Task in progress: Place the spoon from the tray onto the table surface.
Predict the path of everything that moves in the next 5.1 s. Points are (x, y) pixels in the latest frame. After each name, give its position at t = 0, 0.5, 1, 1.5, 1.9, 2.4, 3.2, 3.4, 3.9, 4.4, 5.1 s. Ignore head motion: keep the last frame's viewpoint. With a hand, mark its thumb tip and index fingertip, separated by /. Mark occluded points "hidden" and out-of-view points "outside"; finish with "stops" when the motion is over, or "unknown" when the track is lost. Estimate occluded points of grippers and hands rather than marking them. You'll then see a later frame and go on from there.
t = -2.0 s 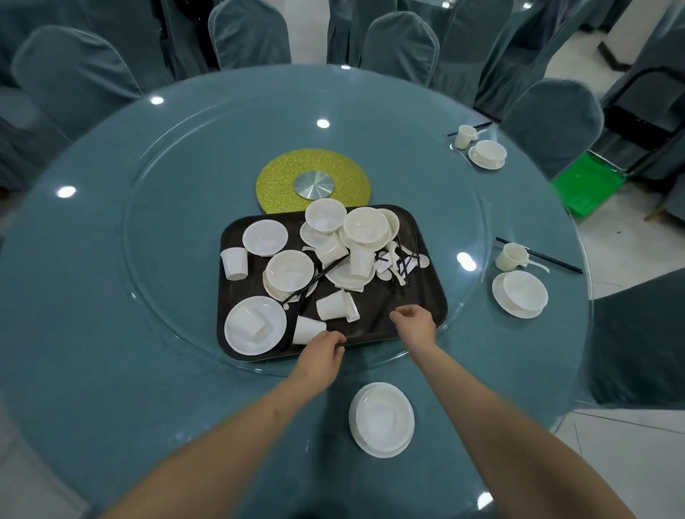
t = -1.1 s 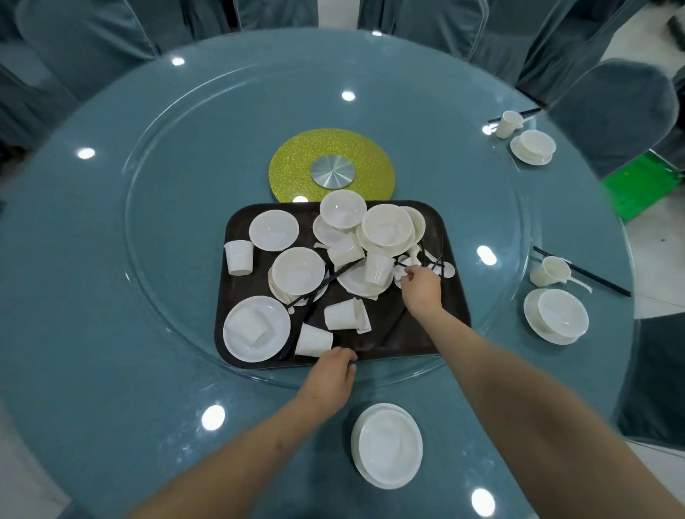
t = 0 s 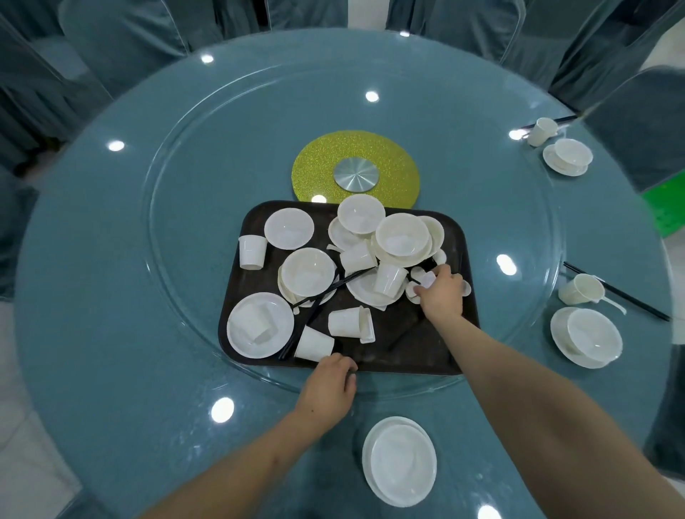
white rectangular chopstick rest: (426, 279) (436, 288) (451, 321) (480, 413) (471, 434) (468, 438) (470, 444) stops
pair of black chopsticks: (408, 330) (408, 330) (408, 330) (408, 330) (408, 330) (408, 330) (408, 330) (408, 330) (408, 330) (408, 330) (416, 317)
left hand: (353, 370)/(355, 365) (347, 375)/(351, 366) (346, 387)/(351, 374) (343, 390)/(348, 373) (341, 389)/(346, 374) (341, 388)/(346, 373) (341, 390)/(347, 374) (340, 390)/(347, 374) (352, 377)/(353, 365) (381, 354)/(376, 348) (376, 347)/(381, 339)
right hand: (416, 289)/(434, 275) (434, 292)/(443, 286) (457, 324)/(468, 320) (486, 416)/(500, 417) (478, 440)/(490, 437) (470, 442)/(481, 439) (474, 449)/(484, 449) (475, 450)/(485, 450) (477, 394)/(484, 397) (469, 323)/(472, 324) (449, 288)/(452, 291)

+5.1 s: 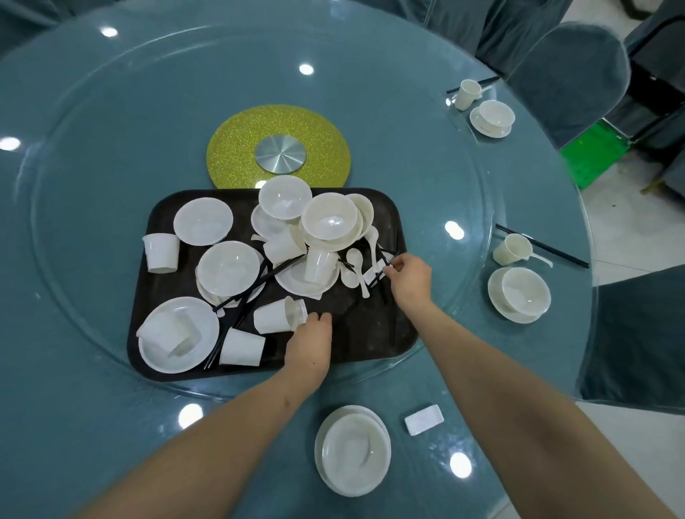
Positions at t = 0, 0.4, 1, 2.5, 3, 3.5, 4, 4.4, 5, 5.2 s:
pair of black chopsticks: (355, 301) (357, 303) (378, 324) (355, 361) (369, 369) (413, 380) (450, 419) (457, 442) (452, 446) (451, 444)
left hand: (319, 338)/(323, 330) (322, 340)/(327, 338) (333, 381)/(332, 384) (336, 430)/(341, 422) (343, 435)/(347, 435) (350, 421)/(346, 439) (305, 405)/(310, 384) stops
right hand: (388, 266)/(391, 268) (394, 276)/(393, 279) (407, 323)/(408, 319) (345, 391)/(349, 382) (358, 374)/(356, 371) (398, 379)/(396, 389) (446, 427)/(445, 437) (453, 446)/(462, 455) (449, 450)/(457, 455) (451, 451)/(456, 454)

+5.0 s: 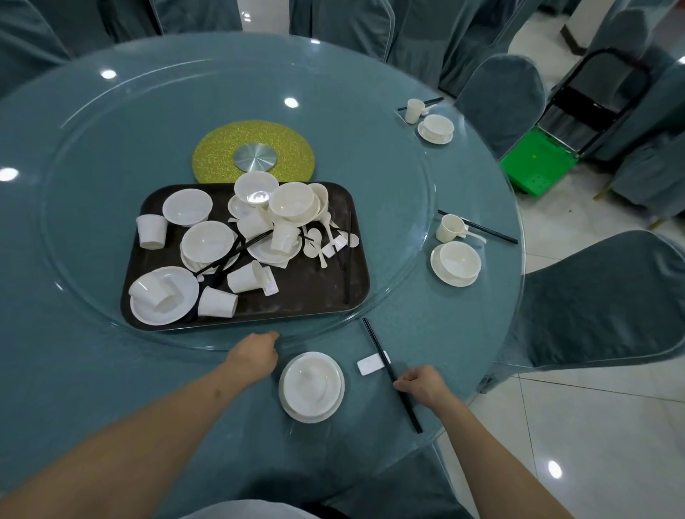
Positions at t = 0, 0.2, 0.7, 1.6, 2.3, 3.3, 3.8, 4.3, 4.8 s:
white ceramic spoon: (317, 243) (317, 243) (317, 243) (317, 243) (317, 243) (319, 245) (333, 266) (362, 316) (366, 359)
left hand: (268, 346)/(276, 330) (269, 347)/(276, 330) (270, 347)/(276, 330) (265, 321)/(272, 308) (264, 316)/(275, 307) (263, 323)/(272, 310) (262, 333)/(272, 321) (256, 349)/(266, 336) (255, 349)/(265, 336)
right hand: (396, 387)/(401, 390) (397, 388)/(402, 391) (396, 390)/(400, 392) (367, 300)/(367, 308) (334, 265)/(334, 265) (327, 265)/(325, 267) (339, 291)/(338, 288) (368, 348)/(367, 344) (376, 391)/(372, 388)

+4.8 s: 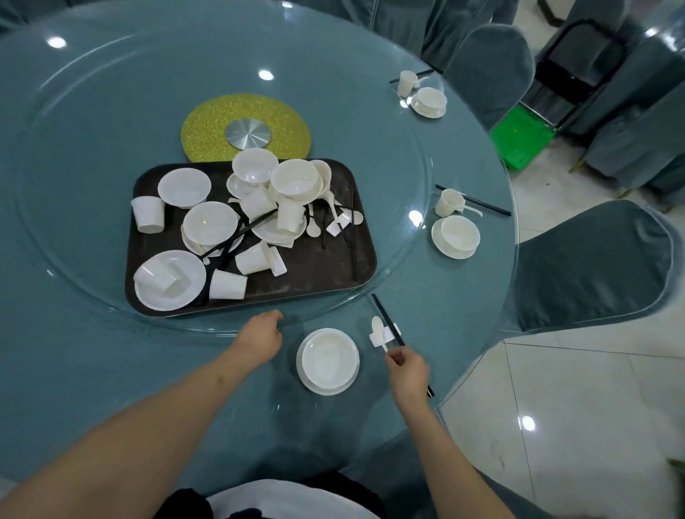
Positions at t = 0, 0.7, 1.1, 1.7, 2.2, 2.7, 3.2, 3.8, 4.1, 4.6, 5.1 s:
white ceramic spoon: (380, 332) (382, 336) (382, 334) (382, 335) (381, 333) (382, 344) (384, 355) stops
white ceramic cup: (253, 259) (253, 259) (253, 259) (253, 259) (253, 259) (253, 259) (253, 259) (253, 259) (263, 254) (327, 273) (358, 302)
left hand: (272, 329)/(279, 315) (271, 329)/(279, 317) (270, 329)/(280, 317) (270, 329)/(279, 315) (271, 329)/(279, 316) (263, 310)/(268, 299) (236, 312)/(242, 301) (230, 318)/(237, 304) (230, 319)/(238, 307) (253, 323)/(262, 312) (253, 334)/(261, 323)
right hand: (391, 361)/(387, 358) (391, 363)/(389, 362) (391, 362)/(390, 359) (393, 363)/(391, 360) (390, 353)/(391, 349) (360, 314)/(364, 309) (284, 269)/(287, 269) (265, 263)/(268, 265) (272, 257)/(275, 261) (334, 275)/(339, 282) (355, 308)/(366, 298)

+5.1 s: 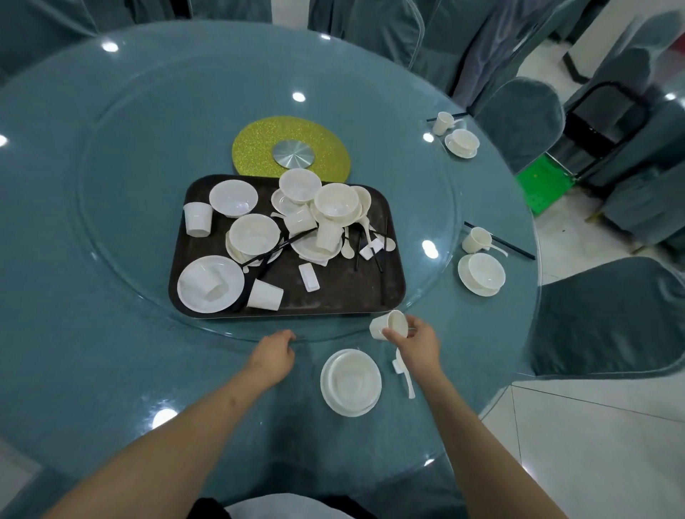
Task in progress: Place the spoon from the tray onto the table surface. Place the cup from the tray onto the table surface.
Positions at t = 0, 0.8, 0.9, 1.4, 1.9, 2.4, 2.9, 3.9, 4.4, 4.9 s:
white ceramic cup: (389, 326) (385, 339) (385, 339) (385, 342) (386, 342) (385, 343) (385, 343) (385, 343) (385, 343) hidden
left hand: (285, 346)/(292, 335) (285, 344)/(292, 335) (284, 344)/(291, 335) (286, 344)/(291, 335) (287, 333)/(294, 326) (275, 286)/(284, 275) (258, 253)/(263, 227) outside outside unknown
right hand: (386, 333)/(397, 324) (372, 348)/(393, 329) (372, 349)/(393, 329) (370, 353)/(396, 330) (378, 342)/(399, 326) (371, 291)/(386, 276) (353, 262)/(368, 241) outside/(462, 456) outside unknown

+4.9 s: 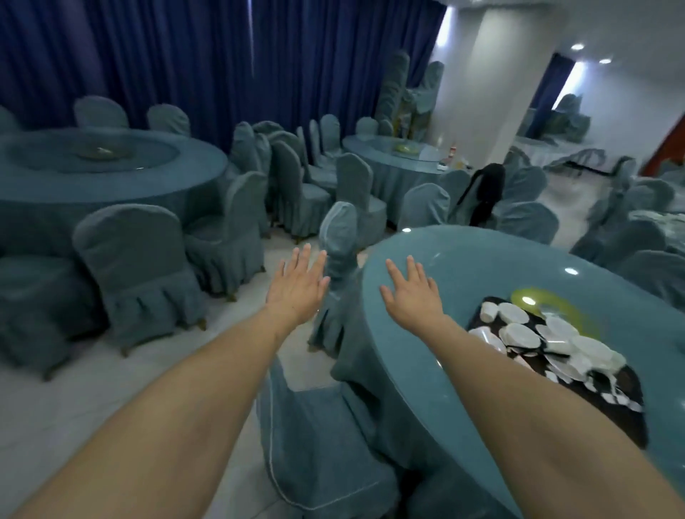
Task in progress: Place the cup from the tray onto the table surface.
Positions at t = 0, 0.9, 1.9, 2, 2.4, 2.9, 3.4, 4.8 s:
left hand: (325, 276)/(320, 250) (120, 247)/(107, 220) (144, 179)/(138, 166) (154, 176)/(150, 163) (195, 164)/(194, 154) (254, 154)/(258, 146) (323, 169)/(330, 163) (451, 233)/(463, 231)
right hand: (385, 285)/(393, 260) (191, 248)/(198, 222) (194, 186)/(202, 172) (203, 184)/(210, 171) (236, 172)/(245, 162) (289, 167)/(301, 159) (352, 184)/(368, 178) (458, 255)/(475, 258)

